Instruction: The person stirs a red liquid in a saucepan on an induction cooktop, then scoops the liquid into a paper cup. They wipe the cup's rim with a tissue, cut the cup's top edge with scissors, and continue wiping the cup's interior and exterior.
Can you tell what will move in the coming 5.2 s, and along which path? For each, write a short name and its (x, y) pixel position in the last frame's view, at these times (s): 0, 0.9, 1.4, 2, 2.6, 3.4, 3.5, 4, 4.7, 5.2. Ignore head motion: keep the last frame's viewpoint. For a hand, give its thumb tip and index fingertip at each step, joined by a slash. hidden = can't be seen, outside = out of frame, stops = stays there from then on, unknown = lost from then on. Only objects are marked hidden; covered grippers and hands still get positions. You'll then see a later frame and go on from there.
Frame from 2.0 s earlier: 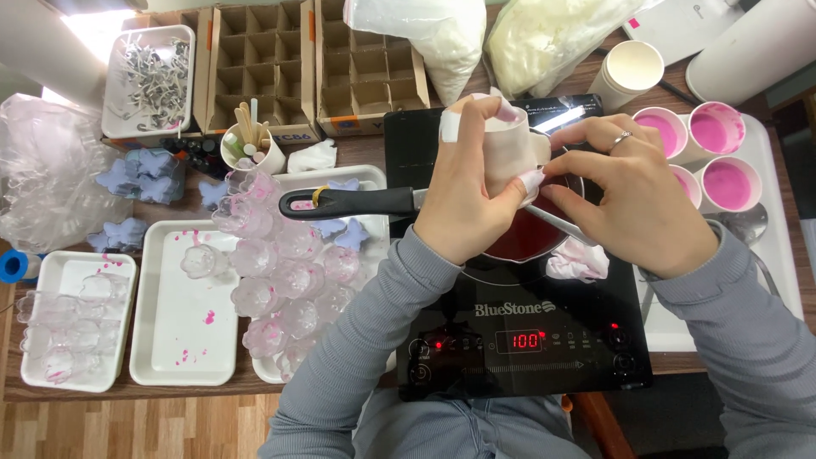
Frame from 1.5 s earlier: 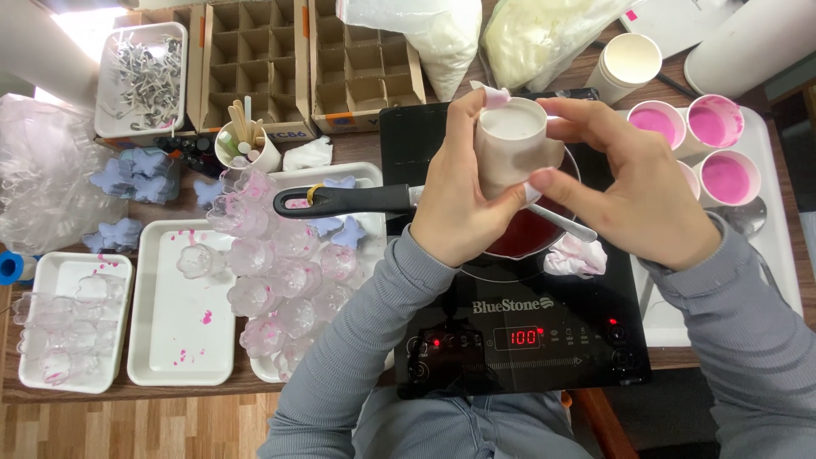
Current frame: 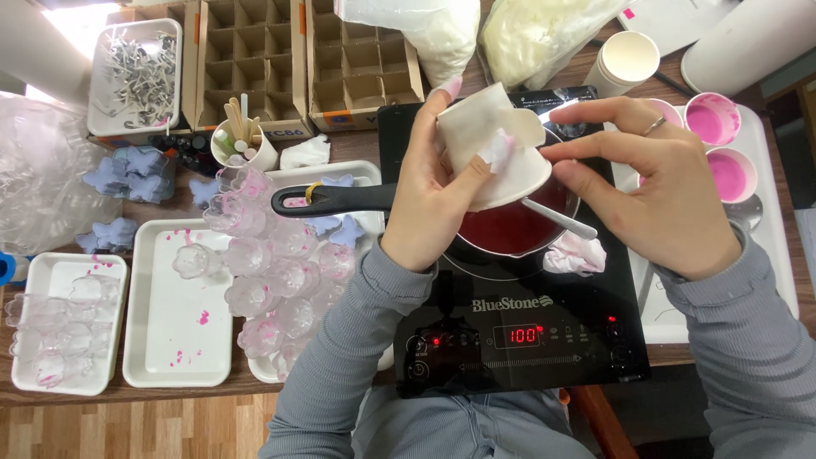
white paper cup: (493, 148) (501, 154) (505, 158) (611, 196) (803, 295) (739, 305) (739, 305) (727, 289) (803, 200) (481, 133)
black and red scissors: (746, 267) (746, 267) (746, 267) (746, 267) (746, 267) (746, 267) (746, 267) outside outside (609, 285)
purple wax block: hidden hidden hidden (605, 195) (798, 304) (738, 308) (737, 308) (725, 292) hidden hidden
left hand: (494, 155)/(457, 81) (508, 182)/(461, 85) (497, 159)/(467, 102) (534, 151)/(603, 132) (746, 237)/(800, 241) (720, 262)/(744, 267) (718, 265)/(742, 268) (712, 248)/(722, 251) (776, 162)/(800, 143) (436, 112)/(456, 82)
right hand: (558, 171)/(554, 152) (550, 181)/(560, 145) (561, 177)/(566, 152) (679, 203)/(688, 139) outside outside outside (769, 331)/(808, 317) outside/(799, 354) (607, 347)/(571, 295)

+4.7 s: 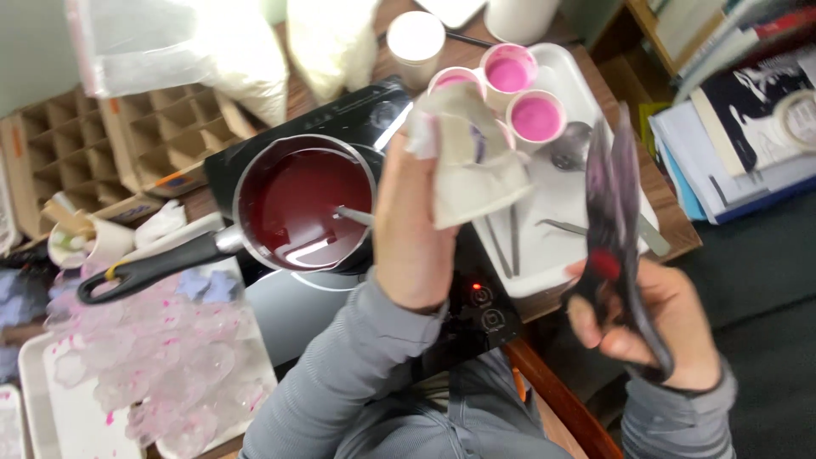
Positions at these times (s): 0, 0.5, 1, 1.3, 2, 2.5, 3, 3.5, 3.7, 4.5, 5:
white paper cup: (469, 156) (230, 176) (219, 175) (233, 174) (248, 173) (217, 168) (243, 175) (373, 184) (437, 196) (527, 227) (492, 215)
black and red scissors: (609, 261) (376, 266) (349, 260) (352, 258) (357, 251) (384, 247) (394, 233) (481, 204) (531, 206) (534, 280) (518, 274)
left hand: (419, 135)/(455, 108) (165, 174)/(192, 138) (160, 168)/(193, 141) (183, 168)/(198, 137) (198, 168)/(205, 131) (159, 169)/(158, 132) (198, 175)/(189, 137) (303, 175)/(341, 140) (375, 181)/(402, 153) (493, 199)/(512, 200) (451, 191)/(478, 193)
right hand: (610, 339)/(585, 275) (400, 331)/(386, 288) (365, 316)/(357, 283) (367, 315)/(358, 281) (372, 312)/(369, 282) (404, 301)/(403, 281) (417, 289)/(413, 266) (484, 277)/(482, 242) (531, 272)/(529, 246) (534, 258)/(554, 246) (519, 243)/(533, 235)

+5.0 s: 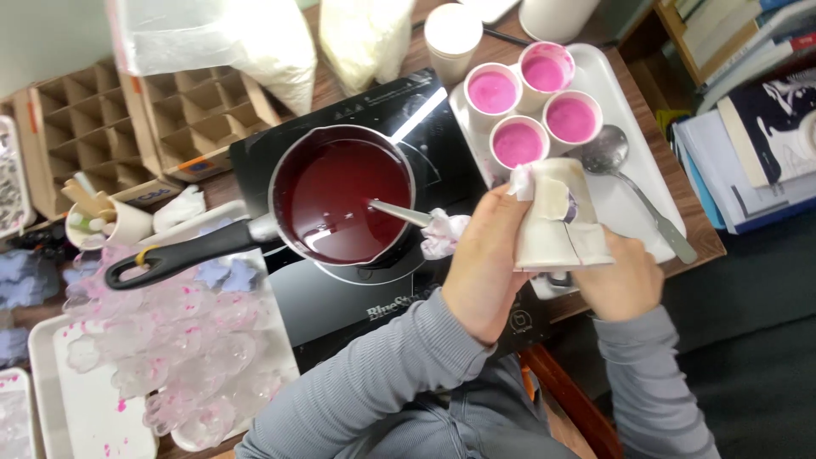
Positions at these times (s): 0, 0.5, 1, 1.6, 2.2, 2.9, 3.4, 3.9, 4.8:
white paper cup: (558, 217) (404, 173) (306, 178) (299, 188) (298, 206) (327, 184) (315, 181) (296, 179) (301, 168)
black and red scissors: (558, 277) (497, 216) stops
purple wax block: hidden hidden hidden hidden (292, 194) (317, 174) (310, 174) (312, 174) (318, 163)
left hand: (517, 189)/(541, 192) (335, 147)/(389, 141) (268, 171)/(295, 154) (316, 212)/(266, 157) (262, 201)/(256, 171) (295, 189)/(274, 143) (276, 172)/(267, 160) (232, 156)/(253, 160) (285, 175)/(277, 142)
right hand: (563, 245)/(577, 237) (509, 190)/(520, 151) (340, 215)/(318, 176) (348, 190)/(323, 168) (314, 166)/(317, 159) (324, 172)/(322, 115) (330, 188)/(325, 125) (333, 197)/(331, 132) (324, 197)/(315, 131)

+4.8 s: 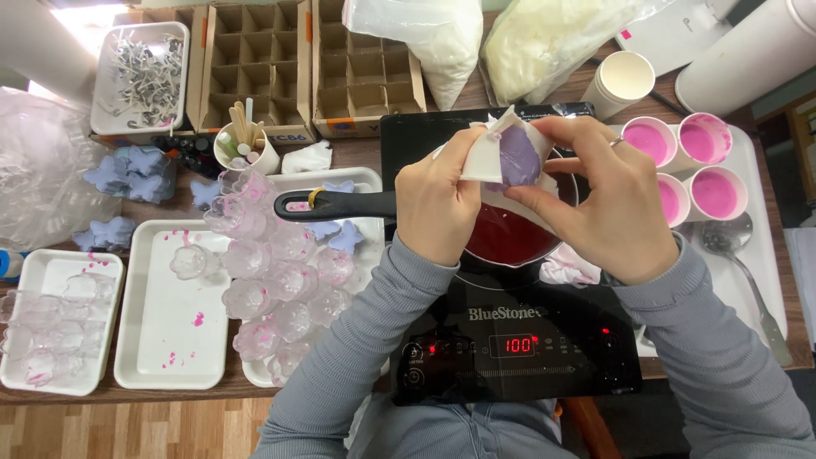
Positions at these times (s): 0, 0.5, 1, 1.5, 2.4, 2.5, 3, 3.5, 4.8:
white paper cup: (497, 156) (503, 150) (486, 141) (476, 144) (478, 136) (477, 132) (466, 140) (519, 141) (480, 116)
purple wax block: (518, 156) (524, 159) (523, 164) (523, 167) (511, 170) (510, 165) (527, 158) hidden (539, 146)
left hand: (473, 157)/(483, 123) (479, 147)/(489, 123) (453, 122)/(455, 105) (450, 117)/(449, 133) (457, 148)/(465, 127) (455, 139)/(463, 121) (457, 120)/(453, 108) (471, 154)/(478, 134) (484, 138)/(482, 119)
right hand: (508, 190)/(534, 125) (513, 184)/(543, 126) (527, 196)/(546, 135) (532, 205)/(546, 140) (504, 190)/(526, 131) (508, 189)/(526, 128) (534, 186)/(545, 124) (498, 173)/(524, 107) (546, 154)/(546, 108)

